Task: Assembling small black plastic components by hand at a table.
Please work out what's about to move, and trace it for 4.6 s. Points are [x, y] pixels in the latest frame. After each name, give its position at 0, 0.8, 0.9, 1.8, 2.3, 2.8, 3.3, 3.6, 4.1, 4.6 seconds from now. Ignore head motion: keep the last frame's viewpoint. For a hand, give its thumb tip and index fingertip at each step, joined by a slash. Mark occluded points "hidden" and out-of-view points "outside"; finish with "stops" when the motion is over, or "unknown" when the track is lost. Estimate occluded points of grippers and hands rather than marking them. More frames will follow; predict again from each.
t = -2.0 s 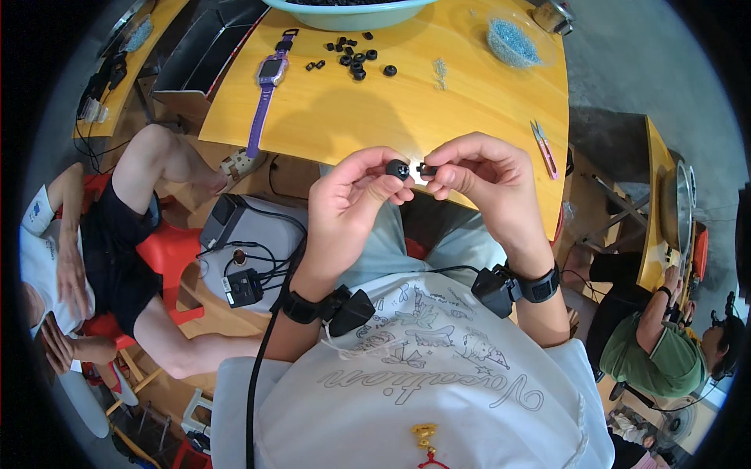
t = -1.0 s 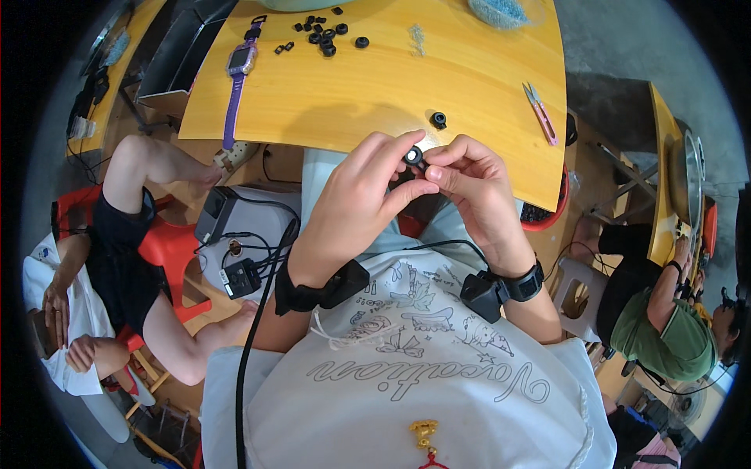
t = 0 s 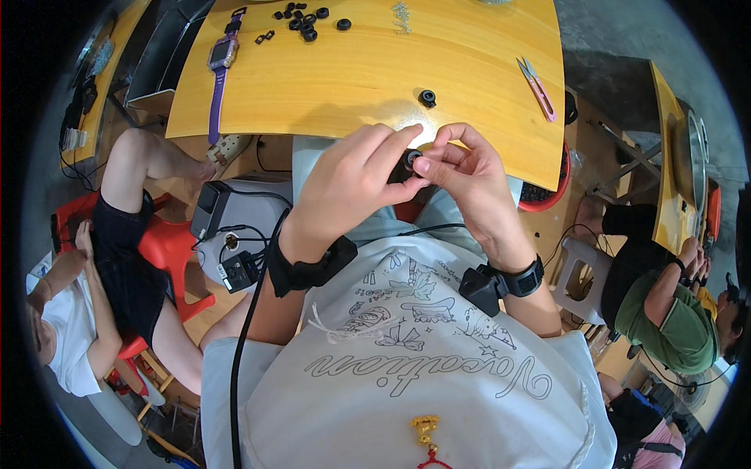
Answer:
round black plastic housing: [412, 159] [462, 219] [472, 233] [512, 248] [393, 97] stops
small black plastic plunger: [431, 186] [461, 236] [469, 250] hidden hidden [401, 104] stops
round black plastic housing: [310, 35] [310, 35] [310, 35] [310, 35] [310, 35] [310, 35] [323, 50] [288, 77] [278, 75] [369, 85]
small black plastic plunger: [270, 34] [270, 34] [270, 34] [270, 34] [270, 34] [270, 34] [270, 34] [270, 34] [307, 37] [399, 59]
left hand: [409, 179]/[417, 136] [471, 256]/[449, 207] [478, 267]/[467, 218] [512, 273]/[501, 236] [398, 107]/[395, 70] [312, 44]/[290, 28] [329, 58]/[324, 45] [298, 83]/[289, 68] [277, 87]/[267, 70] [352, 95]/[356, 66]
right hand: [421, 161]/[432, 143] [449, 317]/[422, 136] [420, 278]/[431, 160] [488, 293]/[493, 207] [466, 115]/[471, 94] [429, 103]/[430, 72] [412, 31]/[407, 17] [292, 36]/[285, 24] [273, 30]/[272, 22] [398, 74]/[394, 53]

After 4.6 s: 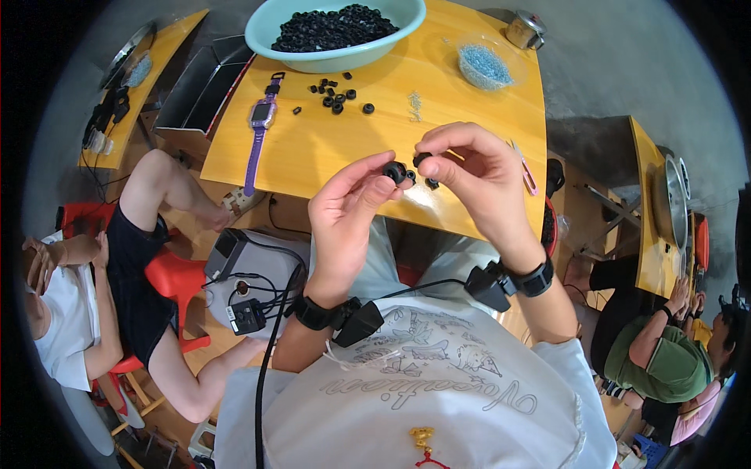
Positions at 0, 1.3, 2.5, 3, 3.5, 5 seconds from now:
round black plastic housing: [394, 172] [367, 156] [375, 161] [383, 161] [393, 172] [414, 192]
small black plastic plunger: [421, 159] hidden [452, 112] [424, 115] [437, 158] [428, 196]
left hand: [382, 179]/[383, 154] [356, 162]/[361, 147] [364, 161]/[370, 151] [375, 163]/[379, 152] [379, 175]/[386, 160] [402, 194]/[407, 177]
right hand: [419, 169]/[416, 151] [428, 115]/[427, 113] [429, 113]/[435, 112] [414, 116]/[420, 113] [423, 173]/[415, 172] [435, 199]/[429, 183]

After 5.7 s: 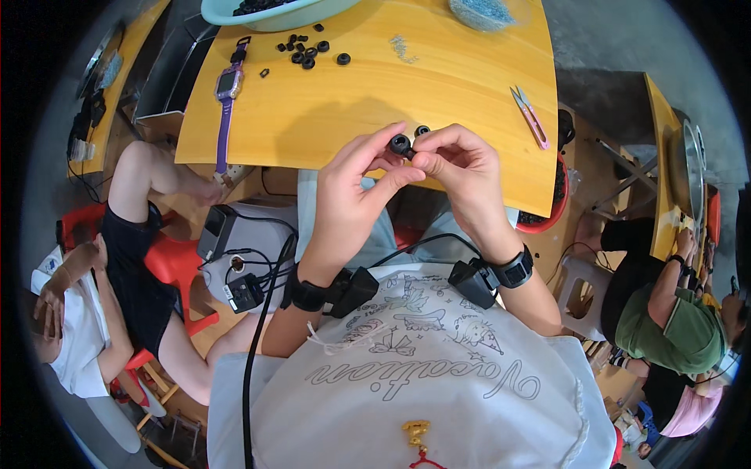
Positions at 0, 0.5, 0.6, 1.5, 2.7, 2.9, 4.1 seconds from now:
round black plastic housing: [399, 144] [405, 151] [407, 152] [408, 156] [436, 150] [437, 156] [424, 202]
small black plastic plunger: [411, 154] [411, 164] [411, 165] [411, 169] [445, 168] [444, 173] [429, 218]
left hand: [410, 168]/[401, 131] [408, 174]/[407, 136] [408, 179]/[407, 139] [406, 175]/[414, 143] [453, 184]/[452, 140] [442, 180]/[446, 135] [449, 239]/[406, 194]
right hand: [419, 155]/[420, 146] [427, 163]/[422, 155] [425, 163]/[422, 151] [419, 185]/[422, 140] [454, 196]/[464, 119] [463, 168]/[446, 161] [444, 208]/[428, 197]

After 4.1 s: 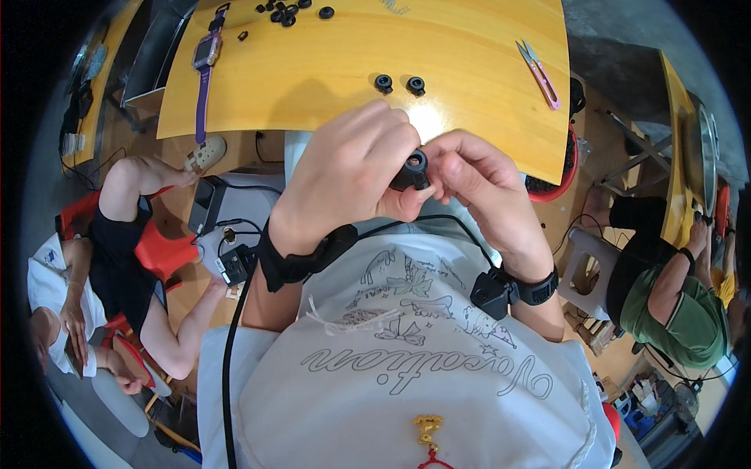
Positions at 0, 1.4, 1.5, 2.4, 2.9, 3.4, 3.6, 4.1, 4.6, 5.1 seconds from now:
round black plastic housing: [414, 162] [483, 202] [485, 199] [484, 192] [502, 204] [498, 202] [507, 204] [503, 222] [529, 238] [523, 218]
small black plastic plunger: [421, 181] [489, 225] [491, 221] [494, 220] [496, 220] [503, 220] [509, 223] [506, 239] [524, 254] [521, 235]
left hand: [444, 205]/[394, 153] [500, 233]/[461, 183] [503, 225]/[465, 184] [488, 216]/[476, 179] [488, 207]/[467, 192] [491, 231]/[488, 186] [488, 240]/[499, 186] [486, 241]/[495, 197] [500, 246]/[501, 221] [499, 246]/[506, 204]
right hand: [437, 168]/[421, 157] [535, 243]/[452, 116] [593, 196]/[431, 105] [507, 167]/[476, 153] [563, 181]/[495, 188] [604, 249]/[483, 159] [611, 223]/[502, 154] [582, 291]/[501, 180] [536, 230]/[502, 195] [526, 199]/[500, 185]

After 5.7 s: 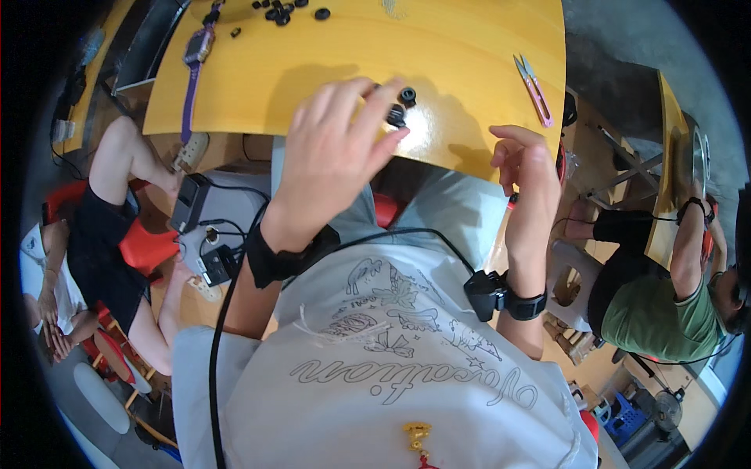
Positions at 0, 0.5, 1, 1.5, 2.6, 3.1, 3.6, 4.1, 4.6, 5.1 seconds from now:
round black plastic housing: [395, 114] [370, 93] stops
small black plastic plunger: [399, 123] [374, 104] stops
round black plastic housing: [322, 14] [322, 14] [322, 14] [331, 20] [304, 64] [321, 67] [318, 64] [340, 66] [271, 62] [268, 54]
tiny metal spring: hidden hidden hidden hidden hidden hidden [411, 1] [349, 57] [282, 61] [279, 54]
left hand: [395, 134]/[396, 86] [369, 109]/[360, 61] [301, 83]/[295, 70] [288, 75]/[282, 68] [311, 71]/[324, 53] [327, 75]/[340, 61] [321, 71]/[337, 53] [340, 80]/[345, 57] [269, 74]/[280, 55] [269, 68]/[278, 42]
right hand: [540, 145]/[496, 135] [402, 127]/[413, 75] [345, 32]/[342, 6] [336, 27]/[333, 20] [396, 0]/outside outside outside [366, 71]/[359, 57] outside outside

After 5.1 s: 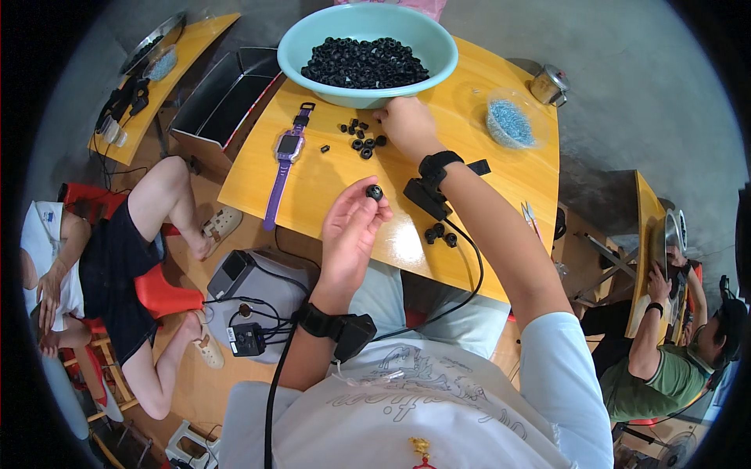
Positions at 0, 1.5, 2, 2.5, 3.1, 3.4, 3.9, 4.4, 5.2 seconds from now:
round black plastic housing: [373, 192] [444, 249] [436, 251] [440, 250] [444, 250] [446, 253] [449, 253] [456, 265] [450, 285]
small black plastic plunger: [379, 118] [459, 262] hidden hidden [454, 267] [456, 270] [459, 267] [462, 278] hidden
left hand: [369, 202]/[373, 179] [440, 264]/[452, 233] [420, 262]/[445, 236] [425, 262]/[449, 237] [430, 261]/[455, 235] [424, 260]/[457, 237] [437, 275]/[463, 230] [443, 286]/[468, 246] [446, 300]/[436, 275]
right hand: [380, 116]/[388, 116] [462, 257]/[463, 248] [442, 256]/[435, 245] [446, 254]/[441, 245] [446, 266]/[447, 238] [447, 270]/[451, 238] [449, 269]/[450, 242] [459, 278]/[460, 259] [457, 283]/[462, 275]

